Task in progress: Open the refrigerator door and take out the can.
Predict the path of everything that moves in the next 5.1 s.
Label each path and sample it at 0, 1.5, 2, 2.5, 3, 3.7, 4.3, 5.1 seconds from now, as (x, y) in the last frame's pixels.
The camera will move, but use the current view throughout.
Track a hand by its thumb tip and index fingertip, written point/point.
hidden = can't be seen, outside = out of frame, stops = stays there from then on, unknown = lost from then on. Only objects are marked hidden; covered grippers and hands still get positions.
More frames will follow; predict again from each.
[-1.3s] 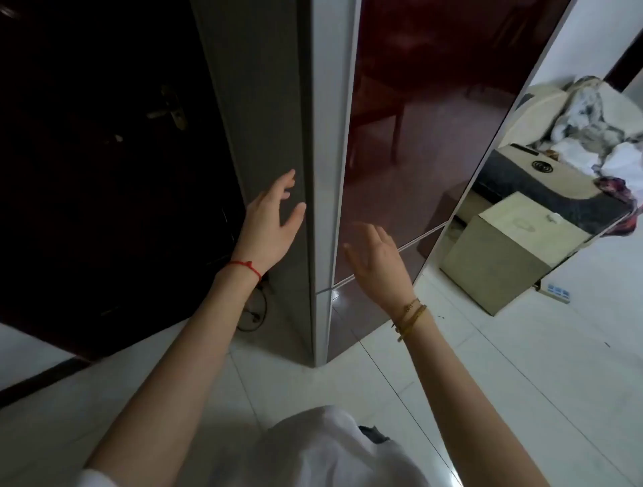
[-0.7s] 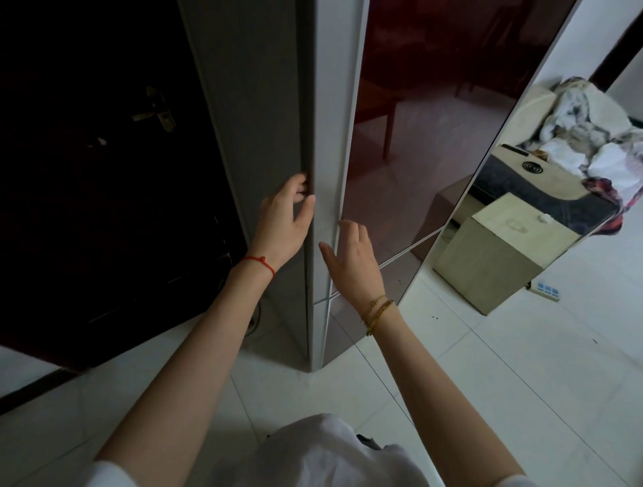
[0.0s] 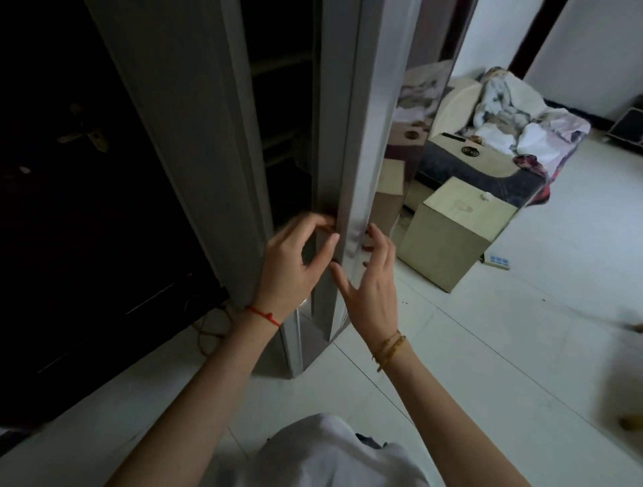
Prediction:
dark red upper refrigerator door: (382, 141) (639, 170) (636, 153) (618, 120) (608, 115) outside (620, 72) (623, 70)
blue Pepsi can: hidden (512, 117) (512, 117) (512, 117) (512, 117) (512, 117) (509, 106) (535, 85)
left hand: (334, 238)/(330, 228) (565, 241)/(594, 188) (625, 222)/outside outside outside outside outside/(635, 72) outside
right hand: (330, 261)/(369, 225) outside outside outside outside outside outside outside

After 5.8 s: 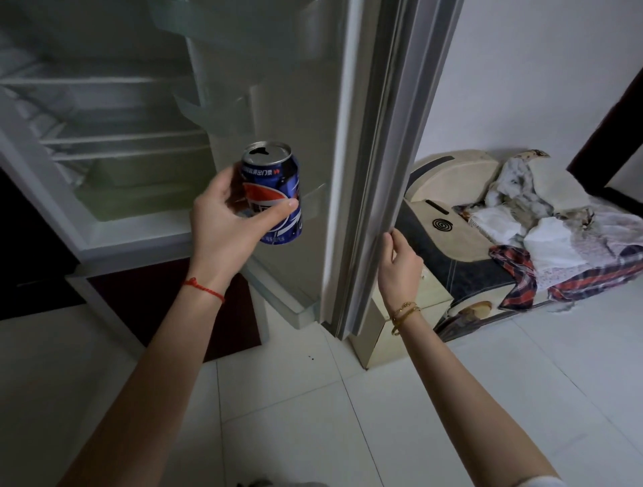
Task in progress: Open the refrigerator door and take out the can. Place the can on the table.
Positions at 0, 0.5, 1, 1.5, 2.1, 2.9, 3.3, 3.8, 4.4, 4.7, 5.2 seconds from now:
dark red upper refrigerator door: (316, 156) (267, 197) (133, 253) outside outside outside outside outside stops
blue Pepsi can: (271, 193) (213, 241) (111, 302) (24, 330) outside outside outside (25, 238) (101, 267) (135, 292) (194, 397)
left hand: (292, 204)/(263, 166) (201, 274)/(165, 231) (7, 366)/outside outside outside outside outside outside outside outside/(30, 244) (36, 391)/(90, 352)
right hand: (390, 236)/(380, 248) (324, 274)/(332, 257) (193, 313)/(217, 278) (68, 318)/(90, 277) (1, 266)/(0, 228) outside outside outside/(1, 192) (17, 263)/(3, 267) (45, 295)/(30, 292) (85, 434)/(77, 413)

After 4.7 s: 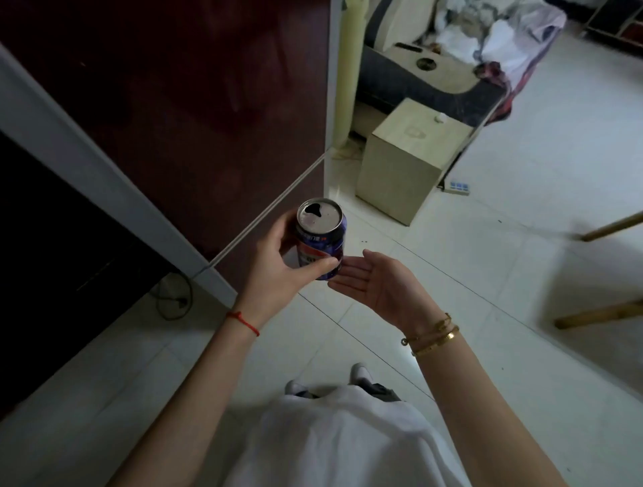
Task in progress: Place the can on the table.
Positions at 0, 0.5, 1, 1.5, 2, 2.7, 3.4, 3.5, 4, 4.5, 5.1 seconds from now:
blue Pepsi can: (320, 238) (509, 278) outside outside outside outside outside outside outside outside outside
left hand: (334, 265)/(312, 215) (510, 301)/(507, 254) outside outside outside outside outside outside outside outside outside
right hand: (360, 257)/(334, 266) (541, 306)/(509, 304) outside outside outside outside outside outside outside outside outside

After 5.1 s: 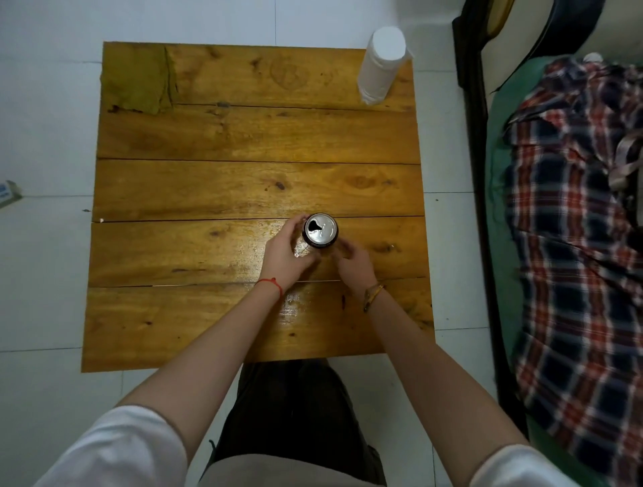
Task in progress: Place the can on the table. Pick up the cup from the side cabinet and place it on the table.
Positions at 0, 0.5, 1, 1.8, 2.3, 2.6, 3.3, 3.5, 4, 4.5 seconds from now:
left hand: (320, 256)/(306, 216) (262, 297)/(253, 255) (164, 416)/(149, 352) outside unknown
right hand: (330, 254)/(337, 238) (341, 281)/(348, 247) (302, 353)/(301, 296) outside outside outside unknown

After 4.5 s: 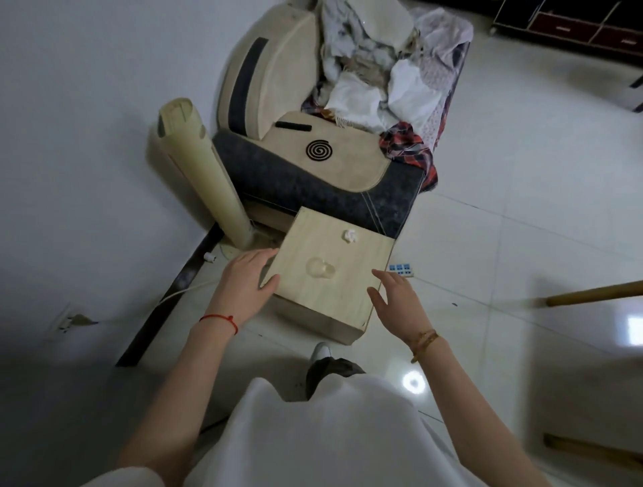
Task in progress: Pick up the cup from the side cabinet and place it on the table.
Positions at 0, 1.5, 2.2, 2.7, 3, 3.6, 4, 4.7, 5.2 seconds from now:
clear plastic cup: (320, 267) (327, 270) (333, 243) (354, 245) (393, 267) (600, 436) outside outside outside
left hand: (279, 274)/(278, 247) (324, 278)/(321, 256) (332, 249)/(329, 233) (352, 248)/(355, 225) (389, 271)/(400, 246) (600, 454)/(621, 427) outside outside outside
right hand: (370, 288)/(374, 271) (343, 274)/(337, 272) (345, 249)/(340, 254) (370, 257)/(360, 258) (408, 286)/(395, 283) (603, 479)/(582, 458) outside outside outside

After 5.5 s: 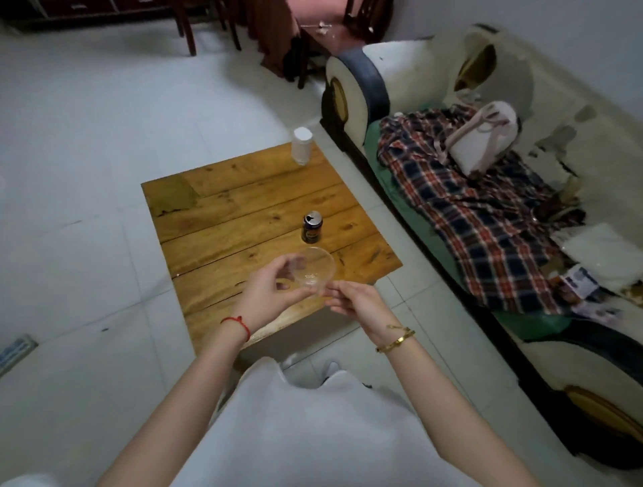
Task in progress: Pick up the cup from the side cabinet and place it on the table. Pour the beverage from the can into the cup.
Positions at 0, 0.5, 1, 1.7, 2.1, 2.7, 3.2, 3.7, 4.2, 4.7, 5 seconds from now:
blue Pepsi can: (311, 227) (311, 227) (311, 227) (313, 228) (314, 227) (309, 153) (308, 108) (294, 90) (288, 77) (283, 76) (281, 77)
clear plastic cup: (312, 270) (305, 249) (273, 216) (267, 224) (269, 223) (267, 170) (262, 145) (258, 134) (256, 133) (252, 137) (251, 138)
left hand: (316, 289)/(307, 256) (321, 261)/(295, 236) (288, 224)/(259, 207) (280, 231)/(257, 220) (281, 229)/(260, 218) (284, 181)/(255, 165) (280, 156)/(251, 135) (276, 145)/(246, 124) (274, 143)/(243, 124) (270, 147)/(238, 128) (270, 148)/(237, 130)
right hand: (337, 283)/(323, 285) (330, 255)/(317, 262) (331, 228)/(325, 232) (311, 234)/(322, 218) (307, 229)/(316, 218) (306, 156)/(309, 129) (308, 117)/(301, 78) (301, 102)/(284, 58) (296, 91)/(274, 45) (294, 91)/(269, 43) (292, 92)/(268, 46)

